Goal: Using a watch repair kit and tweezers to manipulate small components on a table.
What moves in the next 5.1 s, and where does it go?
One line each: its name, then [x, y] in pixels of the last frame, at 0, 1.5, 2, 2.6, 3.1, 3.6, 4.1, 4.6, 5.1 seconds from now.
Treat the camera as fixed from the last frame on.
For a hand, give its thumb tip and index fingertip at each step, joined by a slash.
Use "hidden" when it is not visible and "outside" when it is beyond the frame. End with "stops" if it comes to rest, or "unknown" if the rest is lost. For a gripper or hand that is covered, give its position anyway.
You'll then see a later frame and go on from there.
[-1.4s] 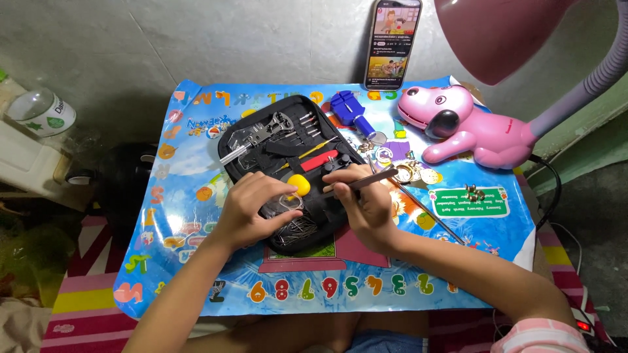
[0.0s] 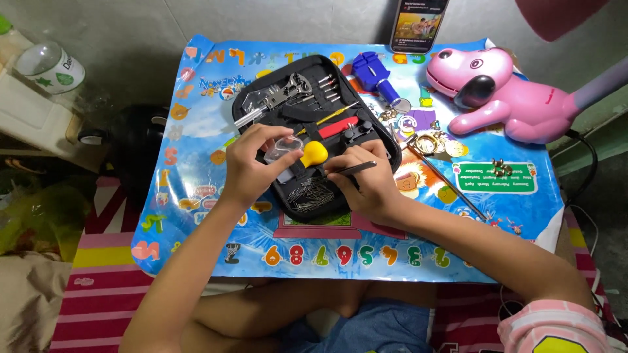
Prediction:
black metal tweezers: [348, 171] [352, 161] [364, 147] [339, 165] [326, 178] [329, 186] [351, 181] [352, 174] [353, 170]
small clear plastic container: [283, 150] [288, 161] [295, 170] [296, 173] [296, 176] [298, 180] [283, 150] [290, 154] [287, 150]
left hand: [303, 150]/[290, 132] [309, 164]/[303, 144] [317, 175]/[312, 154] [322, 183]/[308, 153] [320, 184]/[313, 147] [325, 193]/[319, 166] [302, 159]/[295, 119] [308, 168]/[301, 127] [299, 157]/[289, 132]
right hand: [326, 171]/[326, 167] [331, 163]/[329, 159] [344, 151]/[335, 145] [317, 171]/[318, 168] [311, 184]/[311, 182] [312, 190]/[306, 179] [327, 171]/[319, 166] [329, 164]/[321, 161] [329, 162]/[321, 158]

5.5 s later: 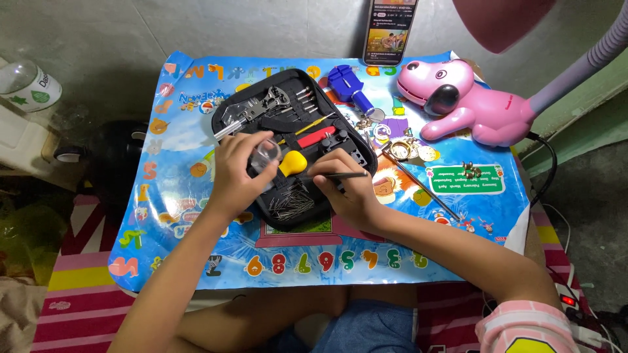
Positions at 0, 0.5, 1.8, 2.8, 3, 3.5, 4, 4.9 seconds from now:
black metal tweezers: [336, 176] [332, 177] [326, 178] [324, 177] [326, 177] [328, 176] [332, 175] [317, 166]
small clear plastic container: [264, 157] [263, 168] [271, 167] [268, 163] [266, 164] [267, 162] [268, 167] [267, 176]
left hand: [278, 162]/[272, 134] [289, 178]/[279, 136] [289, 180]/[278, 153] [275, 171]/[282, 148] [273, 166]/[282, 151] [276, 180]/[276, 140] [277, 187]/[273, 153] [281, 193]/[278, 164]
right hand: [315, 174]/[308, 172] [314, 173]/[307, 166] [310, 177]/[305, 172] [302, 176]/[312, 183] [303, 176]/[314, 185] [304, 175]/[315, 186] [308, 177]/[316, 184] [296, 166]/[306, 176]

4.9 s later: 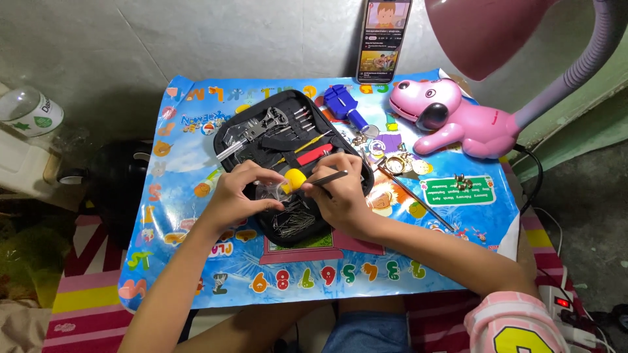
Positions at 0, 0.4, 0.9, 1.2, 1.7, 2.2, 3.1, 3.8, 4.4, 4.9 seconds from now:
black metal tweezers: [320, 182] [315, 186] [313, 188] [318, 181] [328, 186] [323, 190] [323, 190] [329, 182] [334, 178] [313, 194]
right hand: [300, 183]/[309, 192] [293, 188]/[302, 193] [292, 186]/[301, 191] [300, 178]/[307, 186] [308, 183]/[315, 190] [305, 189]/[316, 194] [303, 192]/[313, 195] [307, 181]/[315, 189] [313, 178]/[319, 190] [291, 195]/[303, 198]

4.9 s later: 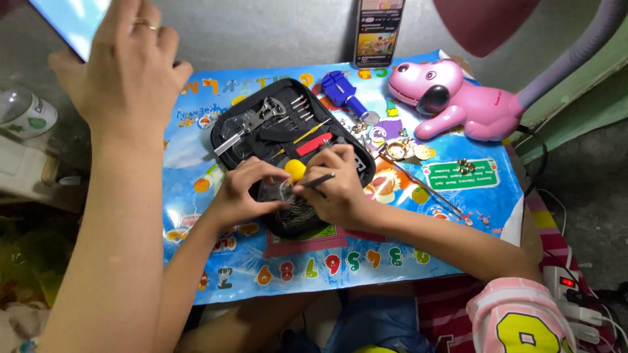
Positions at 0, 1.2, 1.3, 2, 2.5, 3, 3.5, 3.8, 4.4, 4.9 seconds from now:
black metal tweezers: [311, 183] [335, 164] [338, 163] [319, 178] [325, 167] [341, 153] [323, 177] [318, 192] [308, 193] [319, 200]
small clear plastic container: [276, 189] [272, 185] [269, 182] [266, 176] [267, 177] [272, 177] [284, 195] stops
left hand: [290, 205]/[288, 177] [290, 196]/[284, 170] [287, 192]/[278, 164] [279, 179]/[267, 156] [282, 187]/[274, 158] [284, 188]/[272, 164] [300, 207]/[297, 177] [303, 206]/[299, 178] [307, 206]/[302, 182] [302, 203]/[301, 188]
right hand: [289, 184]/[302, 188] [321, 163]/[319, 170] [326, 161]/[321, 169] [304, 177]/[316, 180] [309, 169]/[317, 178] [330, 153]/[335, 171] [302, 180]/[309, 185] [298, 193]/[305, 195] [292, 197]/[296, 195] [298, 202]/[296, 196]

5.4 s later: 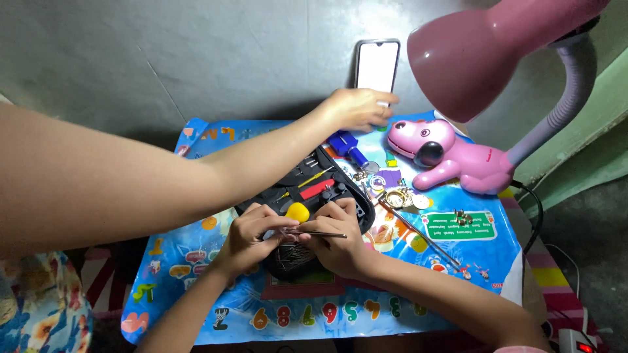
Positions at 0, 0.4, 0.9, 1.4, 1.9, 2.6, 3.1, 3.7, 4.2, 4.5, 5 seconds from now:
left hand: [294, 230]/[296, 224] [292, 238]/[279, 204] [298, 243]/[283, 227] [301, 253]/[295, 227] [290, 242]/[294, 222] [294, 242]/[295, 215] [295, 243]/[294, 217] [297, 245]/[298, 217] [296, 244]/[298, 219] [296, 242]/[297, 218] [295, 239]/[298, 219]

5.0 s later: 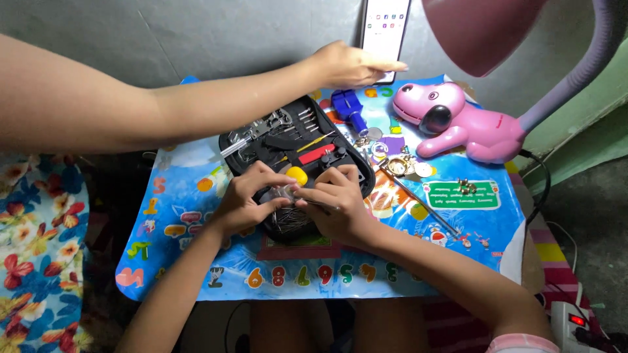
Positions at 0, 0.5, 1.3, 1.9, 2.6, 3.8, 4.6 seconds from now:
black metal tweezers: [315, 204] [332, 177] [320, 189] [338, 177] [320, 191] [343, 167] [331, 181]
small clear plastic container: [279, 195] [271, 176] [271, 175] [276, 184] [269, 177] [271, 177] [279, 187]
left hand: [291, 202]/[294, 181] [280, 181]/[276, 162] [283, 188]/[276, 154] [285, 196]/[283, 166] [285, 189]/[281, 161] [283, 189]/[279, 162] [293, 196]/[292, 173]
right hand: [295, 199]/[293, 190] [327, 175]/[317, 179] [305, 183]/[308, 191] [324, 172]/[318, 181] [305, 187]/[309, 188] [333, 162]/[332, 175] [320, 180]/[312, 178]

